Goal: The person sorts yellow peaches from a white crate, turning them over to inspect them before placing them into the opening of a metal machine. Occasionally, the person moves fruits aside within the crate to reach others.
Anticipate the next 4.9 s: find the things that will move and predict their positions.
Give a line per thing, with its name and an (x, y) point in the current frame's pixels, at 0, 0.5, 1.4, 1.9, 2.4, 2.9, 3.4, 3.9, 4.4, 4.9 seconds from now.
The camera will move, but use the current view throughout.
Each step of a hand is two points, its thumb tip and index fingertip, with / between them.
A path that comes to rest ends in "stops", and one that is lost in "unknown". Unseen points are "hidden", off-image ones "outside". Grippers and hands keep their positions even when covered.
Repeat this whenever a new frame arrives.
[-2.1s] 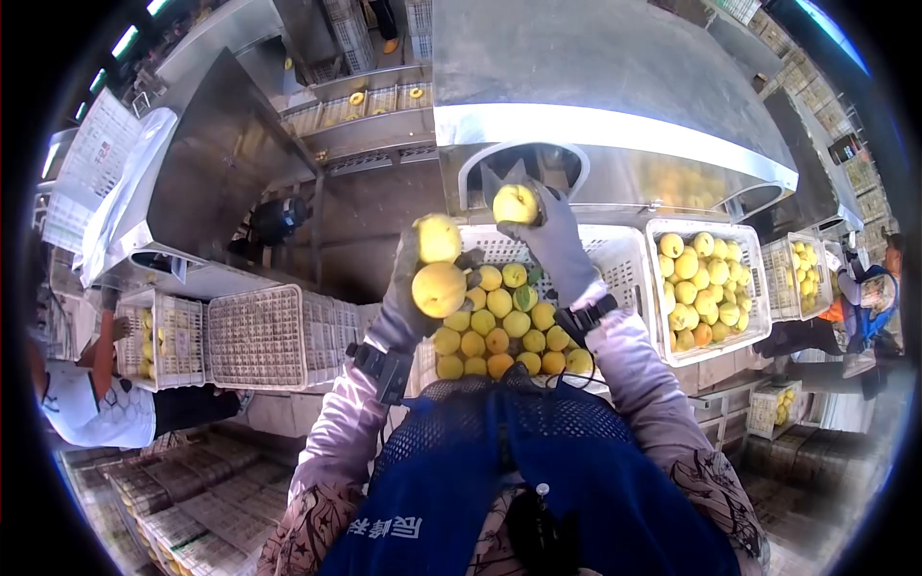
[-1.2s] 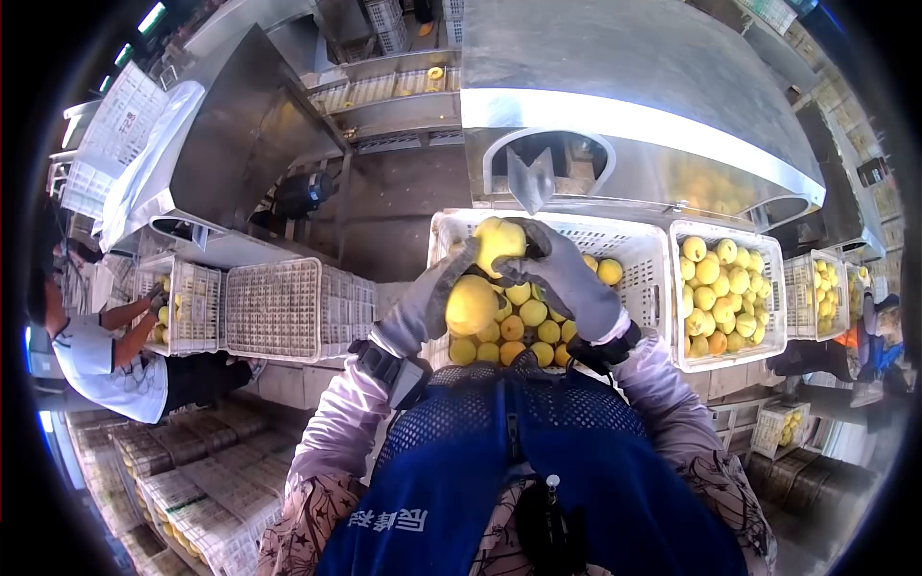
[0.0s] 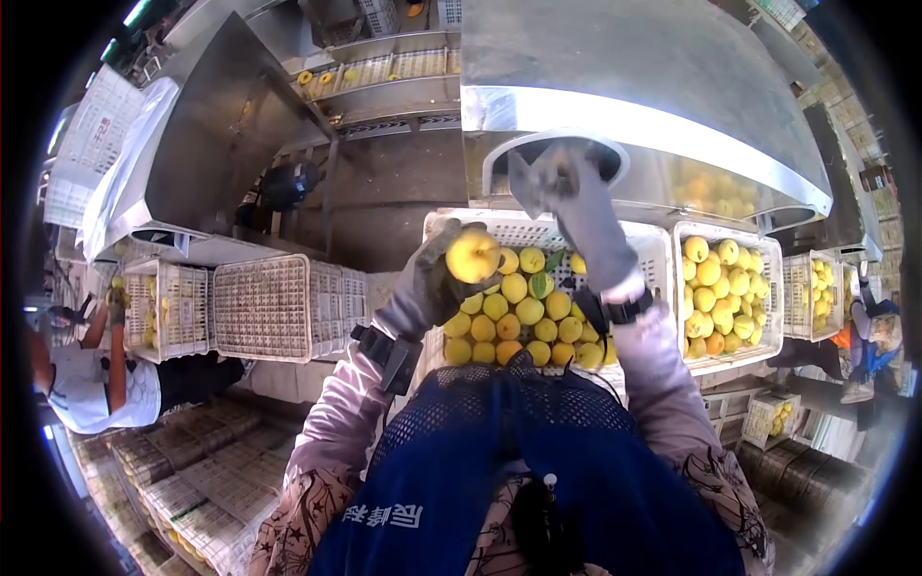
yellow peach: (473, 256) (520, 239) hidden hidden hidden hidden hidden hidden hidden hidden
yellow peach: (532, 261) (532, 261) (532, 261) (532, 261) (549, 261) (562, 261) (593, 255) (581, 268) (538, 190) hidden
yellow peach: (506, 261) (506, 261) (506, 261) (506, 261) (506, 261) (539, 258) (543, 274) (527, 257) (459, 247) (450, 255)
yellow peach: (514, 288) (514, 288) (514, 288) (514, 288) (514, 288) (522, 277) (520, 312) (504, 311) (444, 299) (433, 302)
left hand: (477, 243)/(486, 231) (503, 234)/(522, 223) (488, 270)/(464, 247) (482, 259)/(459, 240) (509, 281)/(509, 259) (530, 266)/(534, 250) (533, 310)/(537, 288) (502, 256)/(532, 254) (434, 238)/(475, 244) (431, 249)/(463, 252)
right hand: (526, 182)/(551, 152) (502, 265)/(533, 213) (550, 212)/(565, 196) (519, 260)/(542, 249) (552, 258)/(546, 261) (570, 258)/(561, 256) (625, 240)/(586, 241) (602, 278)/(605, 218) (522, 199)/(551, 171) (532, 144)/(546, 154)

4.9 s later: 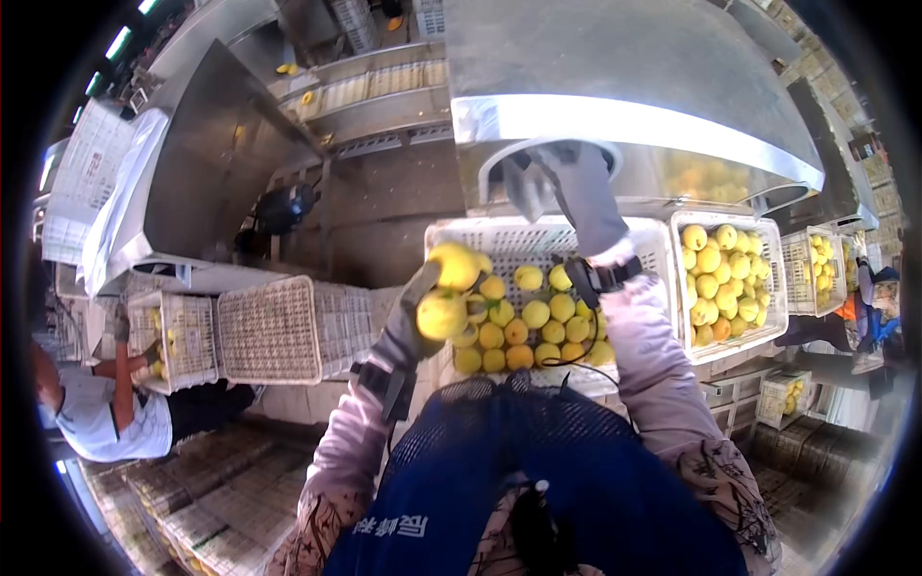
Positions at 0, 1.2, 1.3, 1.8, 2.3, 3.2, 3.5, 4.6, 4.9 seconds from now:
yellow peach: (454, 266) (530, 163) hidden hidden hidden hidden hidden hidden hidden
yellow peach: (441, 314) (469, 318) (471, 317) (520, 263) (528, 256) hidden hidden hidden hidden
yellow peach: (560, 276) (560, 276) (560, 276) (560, 276) (560, 276) (560, 276) (561, 271) (587, 295) (587, 288)
yellow peach: hidden (481, 259) (481, 259) (481, 259) (481, 259) (481, 259) (478, 256) (545, 267) (574, 265)
yellow peach: hidden (492, 286) (492, 286) (492, 286) (492, 286) (492, 286) (492, 286) (536, 292) (552, 299)
left hand: (434, 262)/(466, 261) (468, 280)/(488, 277) (477, 285)/(484, 276) (516, 268)/(520, 237) (529, 261)/(530, 224) (488, 264)/(484, 262) (504, 281)/(488, 255) (548, 278)/(544, 256) (563, 297)/(568, 253)
right hand: (526, 150)/(539, 158) (513, 166)/(539, 140) (520, 152)/(537, 145) (526, 289)/(552, 218) (526, 276)/(540, 219) (531, 174)/(547, 157) (547, 286)/(554, 252) (600, 296)/(593, 272) (603, 303)/(607, 249)

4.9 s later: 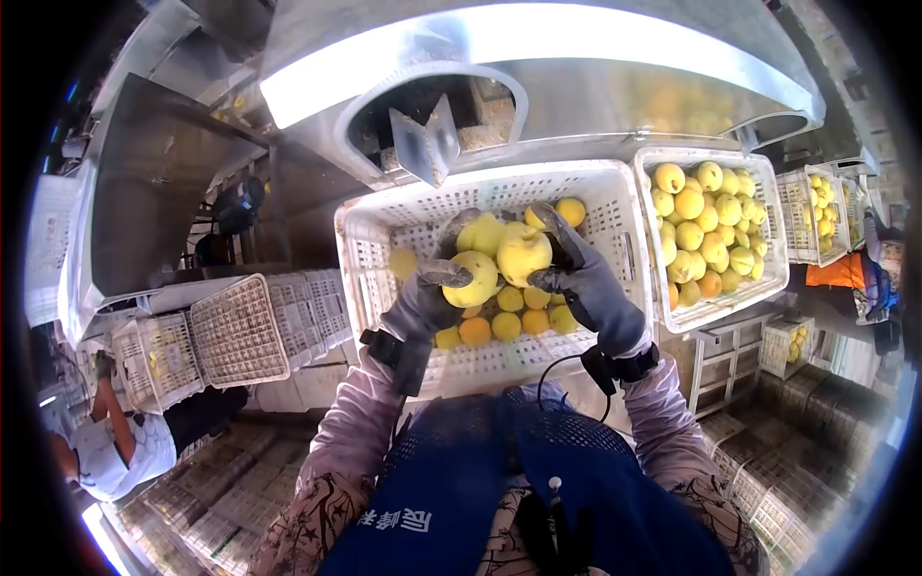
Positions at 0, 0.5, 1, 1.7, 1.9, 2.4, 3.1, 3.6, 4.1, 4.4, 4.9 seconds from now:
yellow peach: (524, 255) (453, 199) (412, 121) hidden hidden hidden hidden hidden hidden hidden hidden
yellow peach: (483, 238) (384, 263) (331, 312) (358, 280) (365, 268) (417, 140) hidden hidden hidden hidden hidden
yellow peach: (470, 278) (388, 303) (341, 349) (341, 308) (360, 305) (367, 281) (389, 243) (409, 234) (423, 129) hidden hidden
yellow peach: hidden hidden hidden hidden hidden hidden hidden hidden hidden (478, 225) (465, 251)
left hand: (480, 276)/(481, 220) (391, 300)/(385, 254) (333, 350)/(333, 292) (330, 292)/(363, 275) (357, 291)/(378, 243) (338, 260)/(381, 225) (357, 253)/(395, 226) (368, 219)/(409, 212) (377, 234)/(411, 240) (449, 255)/(444, 236) (545, 235)/(542, 198)
right hand: (532, 279)/(537, 207) (415, 236)/(454, 158) (389, 129)/(436, 93) (371, 286)/(380, 223) (367, 287)/(389, 202) (406, 151)/(435, 112) (389, 270)/(397, 194) (402, 277)/(424, 184) (407, 147)/(433, 105) (448, 168)/(480, 130) (549, 211)/(571, 200)

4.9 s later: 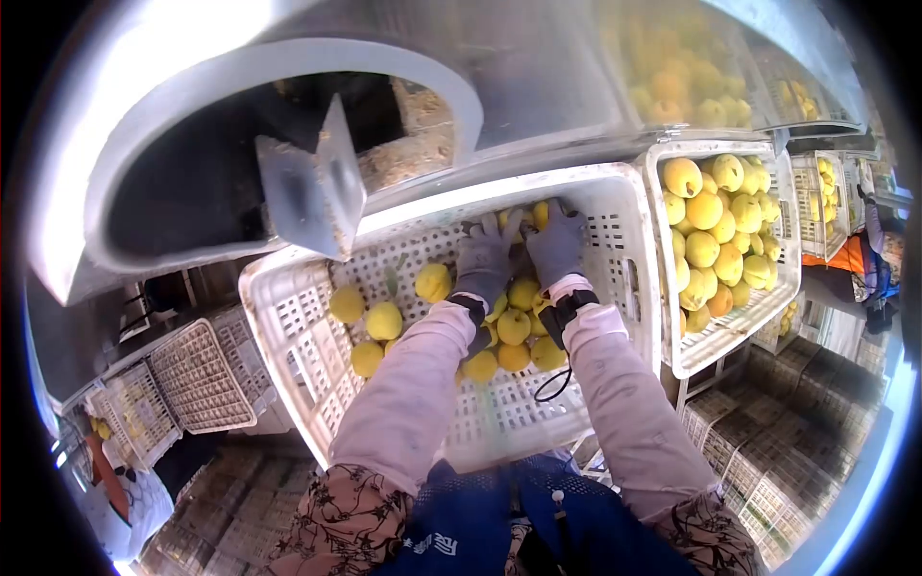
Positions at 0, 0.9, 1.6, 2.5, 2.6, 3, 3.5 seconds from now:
yellow peach: (545, 215) (445, 344) (272, 270) hidden hidden hidden hidden
yellow peach: (510, 220) (366, 347) (214, 426) (244, 452) (230, 448) (287, 248) hidden
yellow peach: (397, 380) (377, 443) (249, 523) (259, 547) (262, 556) (298, 485) (259, 481)
left hand: (520, 251)/(513, 203) (338, 355)/(395, 331) (195, 430)/(244, 388) (198, 455)/(265, 413) (213, 471)/(261, 427) (254, 398)/(285, 328) (280, 431)/(274, 369)
right hand: (523, 221)/(552, 203) (467, 339)/(426, 293) (239, 338)/(276, 226) (284, 493)/(207, 379) (267, 504)/(221, 365) (278, 294)/(297, 155) (219, 225)/(286, 120)

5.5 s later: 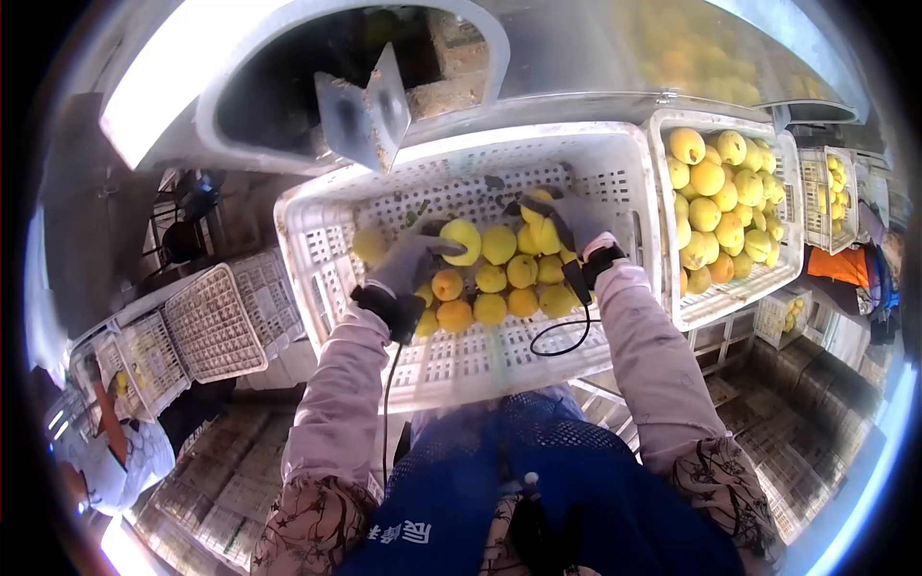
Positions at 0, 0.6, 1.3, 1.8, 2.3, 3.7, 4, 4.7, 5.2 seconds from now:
yellow peach: (537, 206) (416, 268) (344, 318) (329, 295) (354, 107) hidden hidden hidden hidden
yellow peach: hidden hidden (264, 330) (240, 324) (284, 295) (353, 146) (360, 67) hidden hidden
yellow peach: (460, 242) (439, 365) (303, 398) (284, 397) (304, 361) (294, 327) (312, 358) (325, 282) (349, 240)
left hand: (457, 249)/(457, 224) (425, 329)/(467, 313) (234, 356)/(293, 301) (207, 347)/(264, 283) (273, 327)/(321, 269) (273, 260)/(323, 276) (277, 292)/(331, 302) (262, 250)/(345, 249) (300, 263)/(321, 214)
right hand: (528, 207)/(539, 190) (431, 291)/(418, 200) (379, 311)/(342, 291) (347, 347)/(317, 216) (312, 136)/(379, 63) (321, 175)/(368, 102) (311, 90)/(362, 52) (380, 321)/(344, 213) (349, 281)/(360, 184)

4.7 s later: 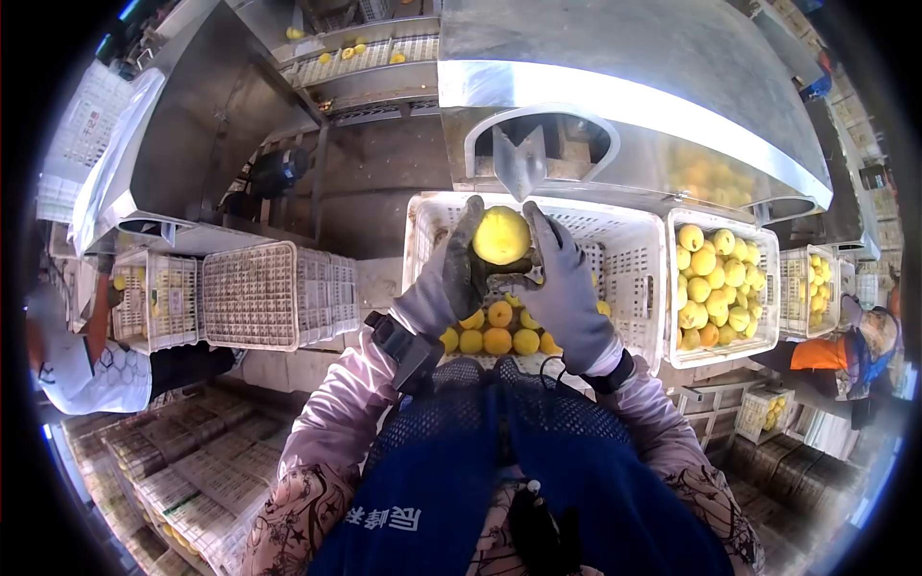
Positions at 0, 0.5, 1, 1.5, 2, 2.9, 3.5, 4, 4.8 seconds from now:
yellow peach: (501, 235) (512, 221) (525, 177) hidden hidden hidden hidden hidden hidden
yellow peach: hidden hidden hidden (572, 245) (579, 277) (549, 247) (523, 128) hidden hidden
yellow peach: hidden hidden (539, 278) (539, 278) (556, 280) (490, 231) (398, 267) (475, 245) (520, 175)
yellow peach: hidden hidden (514, 280) (514, 280) (507, 283) (485, 292) (397, 322) (448, 302) (473, 258)
left hand: (475, 200)/(523, 220) (476, 224)/(491, 204) (473, 192)/(489, 184) (516, 296)/(515, 262) (546, 302)/(563, 276) (479, 248)/(482, 213) (391, 276)/(407, 256) (460, 257)/(469, 230) (475, 196)/(504, 221)
right hand: (517, 273)/(532, 201) (512, 241)/(526, 195) (499, 203)/(535, 153) (534, 168)/(557, 153) (574, 278)/(581, 262) (537, 270)/(551, 212) (501, 134)/(541, 113) (485, 268)/(493, 207) (506, 191)/(537, 151)

